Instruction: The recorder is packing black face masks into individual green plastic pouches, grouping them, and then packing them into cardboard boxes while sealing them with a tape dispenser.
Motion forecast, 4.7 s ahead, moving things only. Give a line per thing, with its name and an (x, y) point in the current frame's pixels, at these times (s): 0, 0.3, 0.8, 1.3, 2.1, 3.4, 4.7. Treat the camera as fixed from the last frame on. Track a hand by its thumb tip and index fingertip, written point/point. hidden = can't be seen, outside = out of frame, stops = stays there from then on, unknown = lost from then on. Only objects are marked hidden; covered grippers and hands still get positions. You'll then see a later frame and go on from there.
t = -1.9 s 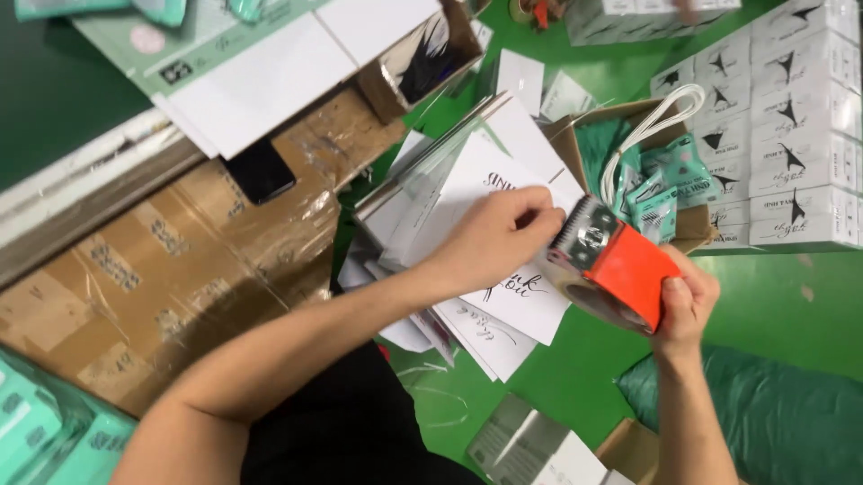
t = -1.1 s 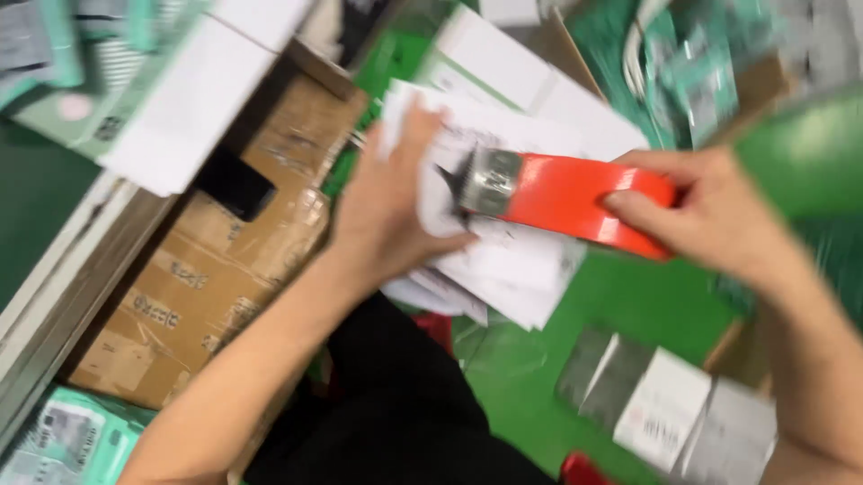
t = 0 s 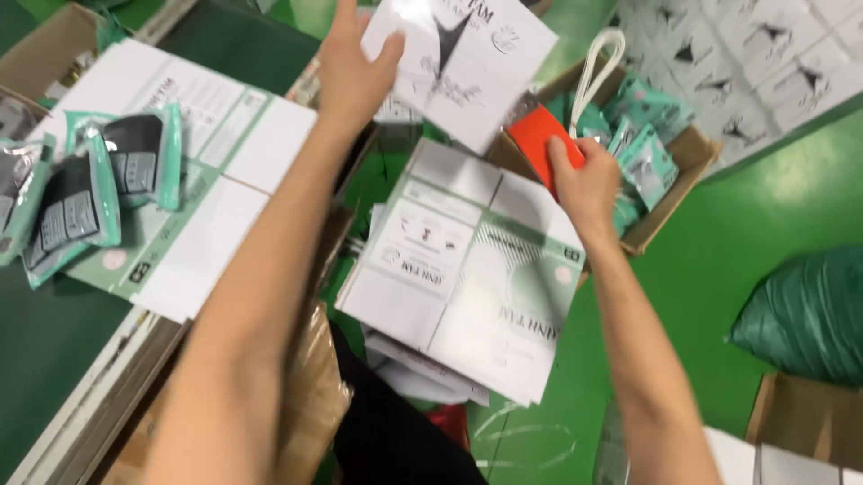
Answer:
red tape dispenser: (542, 141) (525, 253) (552, 236) (520, 226) hidden (576, 165) (681, 193)
small white printed box: (458, 61) (432, 64) hidden hidden hidden hidden hidden
white and green cardboard box: (465, 269) (476, 266) (458, 251) (470, 225) (460, 237) (446, 250) (430, 253)
left hand: (401, 58)/outside (414, 213)/(405, 188) (391, 199)/(385, 208) (499, 394)/(481, 349) (363, 184)/(371, 168) (390, 271)/(382, 219) (379, 280)/(340, 162)
right hand: (556, 146)/(568, 151) (572, 248)/(550, 240) (598, 243)/(564, 231) (590, 245)/(551, 191) (552, 178)/(539, 137) (643, 127)/(612, 144) (714, 182)/(711, 170)

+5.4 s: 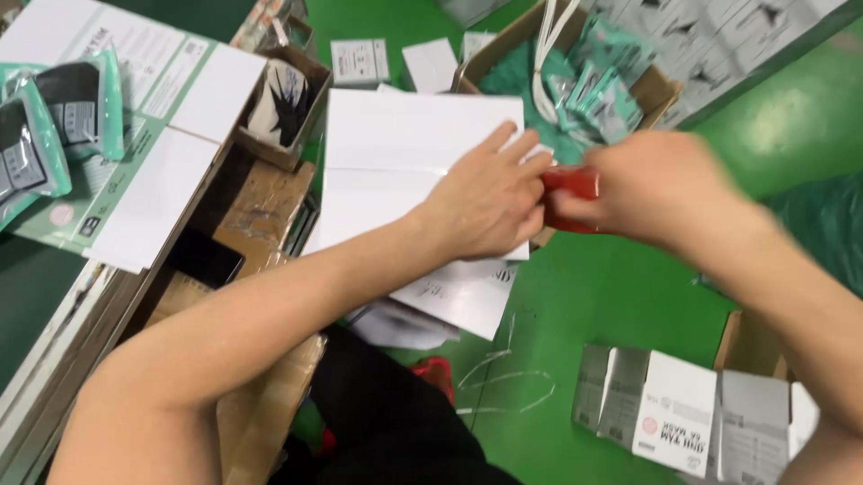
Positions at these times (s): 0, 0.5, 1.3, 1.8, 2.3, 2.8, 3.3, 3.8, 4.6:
red tape dispenser: (572, 198) hidden hidden hidden hidden hidden hidden outside outside
white and green cardboard box: (425, 175) (404, 168) (419, 168) (311, 273) stops
left hand: (537, 212)/(509, 202) (248, 90)/(267, 62) (276, 228)/(247, 182) (226, 381)/(202, 351) outside outside outside outside outside
right hand: (562, 201)/(597, 192) (501, 165)/(503, 147) (531, 212)/(541, 175) unknown

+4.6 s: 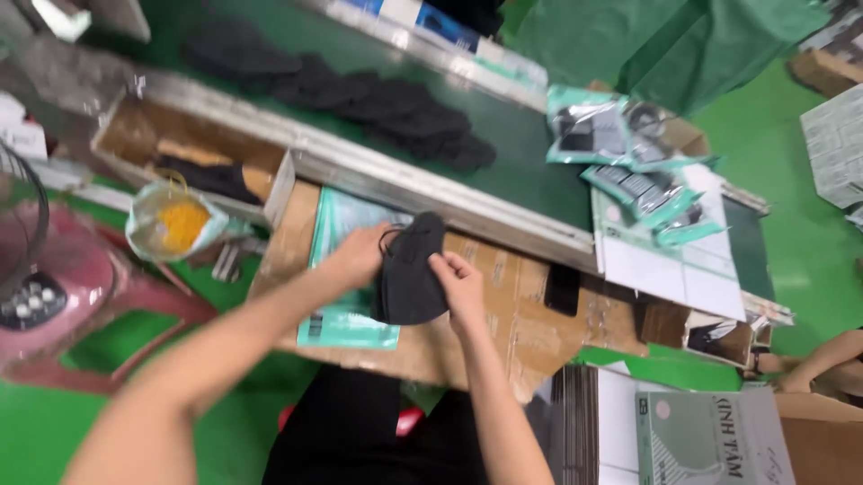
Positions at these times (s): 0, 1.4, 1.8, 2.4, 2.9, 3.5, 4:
stack of black masks: (411, 269) (465, 253) (496, 311) (493, 313) (464, 229) hidden hidden
green plastic mask pouch: (353, 242) (463, 252) (489, 302) (488, 309) (455, 215) (450, 253) (612, 318)
filled green mask pouch: hidden hidden hidden (540, 121) (551, 113) (503, 218) (658, 261)
filled green mask pouch: hidden hidden hidden (682, 144) (682, 144) (660, 173) (715, 231)
left hand: (389, 251)/(397, 241) (486, 370)/(486, 355) (460, 275)/(460, 276) (480, 293)/(477, 277) (440, 235)/(436, 208) (444, 236)/(455, 234) (593, 332)/(594, 297)
right hand: (439, 262)/(438, 257) (492, 302)/(490, 290) (545, 301)/(556, 287) (531, 281)/(530, 286) (535, 146)/(554, 116) (653, 199)/(655, 178) (630, 342)/(669, 302)

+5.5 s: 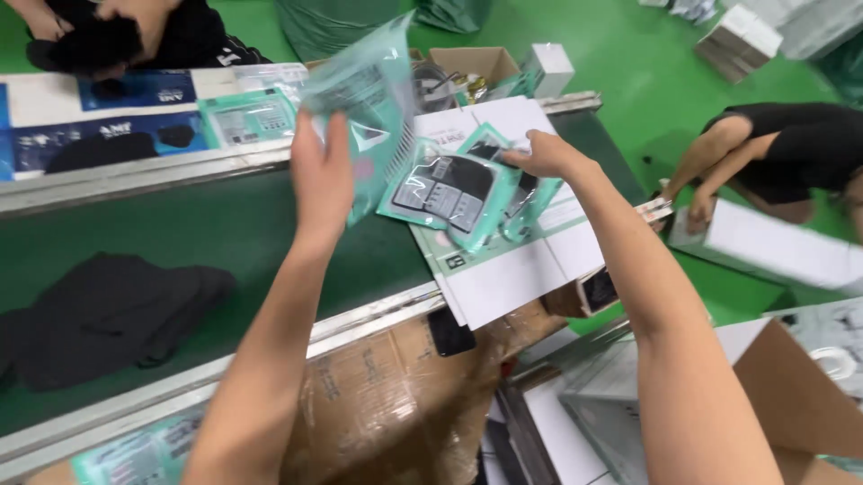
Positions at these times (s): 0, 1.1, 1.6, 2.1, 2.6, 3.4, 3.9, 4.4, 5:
white and green cardboard box: (715, 404) (715, 404) (705, 334) (600, 353) stops
bunch of filled green mask pouches: (465, 189) (663, 205) (625, 312) hidden hidden hidden hidden hidden hidden
stack of black masks: hidden hidden hidden (99, 225) (130, 218) (321, 387) (314, 365) (304, 362) (258, 450)
green plastic mask pouch: (164, 461) (164, 461) (164, 461) (164, 461) (164, 461) (164, 461) (164, 461) (132, 399) (161, 434)
left hand: (353, 122)/(354, 102) (607, 282)/(555, 201) (622, 411)/(657, 386) (242, 290)/(239, 259) (46, 240)/(43, 231) (342, 387)/(281, 326) (333, 369)/(278, 322) (172, 434)/(170, 424) (203, 434)/(193, 433)
right hand: (505, 156)/(530, 129) (709, 180)/(701, 167) (634, 312)/(648, 301) unknown

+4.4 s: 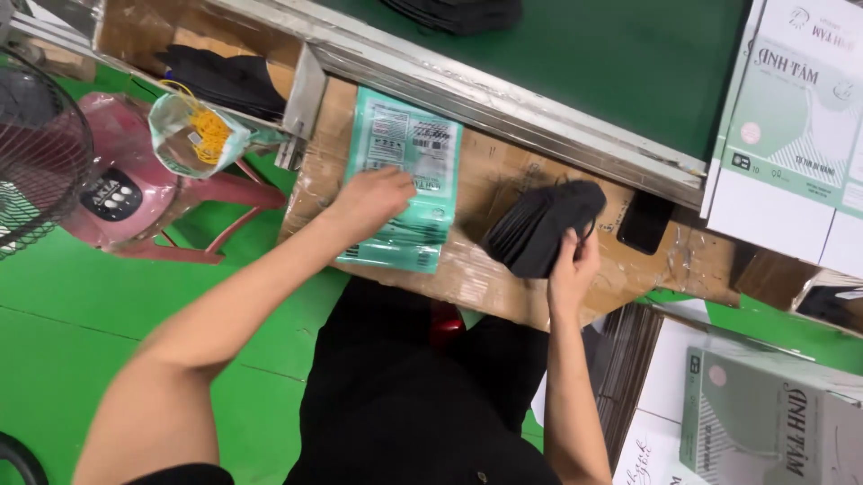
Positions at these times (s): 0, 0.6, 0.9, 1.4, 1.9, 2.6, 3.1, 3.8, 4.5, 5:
stack of black masks: (543, 226) (488, 265) (539, 278) (545, 269) (563, 213) (594, 259) (602, 293) (633, 258) hidden hidden
green plastic mask pouch: (405, 162) (466, 198) (569, 167) (533, 154) (503, 144) (591, 251) (595, 279) (628, 251) outside hidden
filled green mask pouch: hidden hidden hidden hidden hidden outside outside (836, 172) outside hidden
left hand: (399, 208)/(403, 200) (463, 222)/(460, 216) (489, 237)/(468, 203) (511, 220)/(515, 206) (518, 231)/(512, 220) (572, 247)/(580, 236) (561, 235)/(562, 234) (592, 256)/(610, 179) (705, 369)/(751, 317) (487, 253)/(490, 219)
right hand: (564, 230)/(567, 217) (487, 250)/(495, 239) (541, 249)/(556, 227) (555, 240)/(662, 223) (556, 258)/(558, 237) (612, 265)/(626, 247) (648, 258)/(645, 255) (792, 227)/(797, 204) outside unknown

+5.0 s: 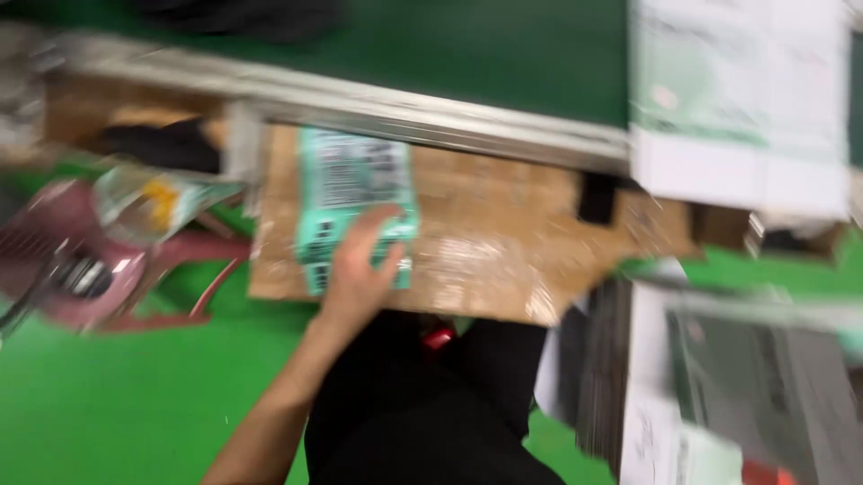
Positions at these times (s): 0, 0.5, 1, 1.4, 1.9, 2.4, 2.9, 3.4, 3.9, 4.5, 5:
stack of empty green pouches: (353, 209) (325, 202) stops
stack of black masks: hidden (371, 21) outside (530, 225) (489, 217) (502, 196) (482, 199) (415, 196) (459, 214) (475, 148) (469, 197)
green plastic mask pouch: (356, 189) (318, 175) (315, 171) (315, 171) (315, 171) (315, 171) (319, 151) (331, 159) (427, 127) (460, 159) (510, 216)
left hand: (395, 241)/(389, 207) (285, 196)/(271, 180) (394, 73)/outside (471, 201)/(503, 169) (482, 257)/(461, 171) (483, 211)/(471, 165) (343, 182)/(345, 175) (371, 184)/(373, 163) (433, 227)/(421, 214) (465, 219)/(455, 193) (484, 227)/(486, 204)

